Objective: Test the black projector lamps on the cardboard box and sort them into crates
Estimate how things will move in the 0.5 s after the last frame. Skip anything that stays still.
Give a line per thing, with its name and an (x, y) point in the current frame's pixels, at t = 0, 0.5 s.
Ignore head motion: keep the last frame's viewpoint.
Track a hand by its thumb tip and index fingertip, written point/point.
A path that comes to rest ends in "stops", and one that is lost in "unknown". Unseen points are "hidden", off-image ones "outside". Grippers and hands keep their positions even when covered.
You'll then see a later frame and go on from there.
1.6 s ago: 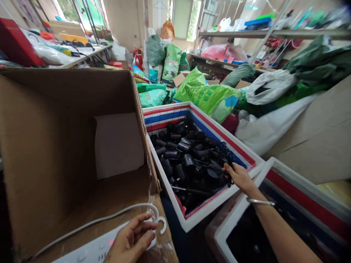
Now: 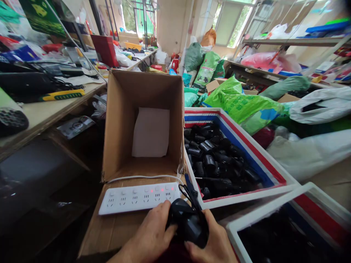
black projector lamp: (188, 221) (187, 229)
left hand: (174, 222)/(175, 219) (163, 229)/(169, 219)
right hand: (192, 244)/(192, 218) (193, 197)/(192, 187)

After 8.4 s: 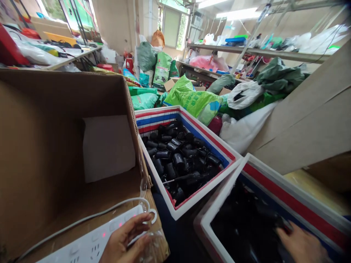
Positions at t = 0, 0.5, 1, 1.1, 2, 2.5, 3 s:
black projector lamp: hidden (188, 182) (189, 156) (191, 165) (153, 261) (148, 243) (139, 228)

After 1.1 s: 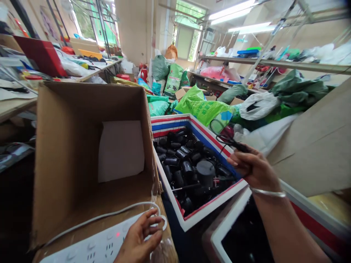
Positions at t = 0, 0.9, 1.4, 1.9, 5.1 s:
black projector lamp: (206, 175) outside (162, 249) (153, 232) (73, 224)
left hand: (159, 226)/(157, 210) outside/(154, 238) (147, 243)/(149, 238) (138, 242)/(139, 229) (29, 256)/(38, 239)
right hand: (238, 153)/(241, 153) outside/(177, 234) outside/(178, 216) (168, 251)/(172, 206) unknown

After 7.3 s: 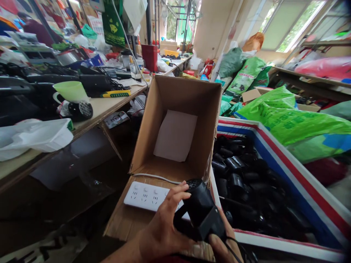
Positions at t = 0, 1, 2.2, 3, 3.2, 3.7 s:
black projector lamp: (201, 209) (180, 182) outside outside outside (258, 255)
small mallet with yellow tip: (233, 202) (235, 199) outside hidden outside outside
left hand: (197, 241)/(189, 196) (166, 176)/(184, 175) outside outside outside (249, 239)/outside
right hand: (212, 232)/(210, 202) (234, 199)/(229, 193) outside unknown

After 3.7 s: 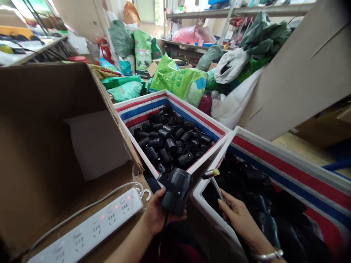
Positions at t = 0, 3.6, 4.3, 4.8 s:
black projector lamp: hidden (162, 148) (139, 218) (142, 212)
left hand: (166, 188)/(182, 198) (154, 187)/(159, 176) (130, 235)/(136, 198) (127, 232)/(125, 224)
right hand: (217, 198)/(215, 187) (183, 102)/(189, 112) (137, 254)/(150, 173) (149, 215)/(154, 187)

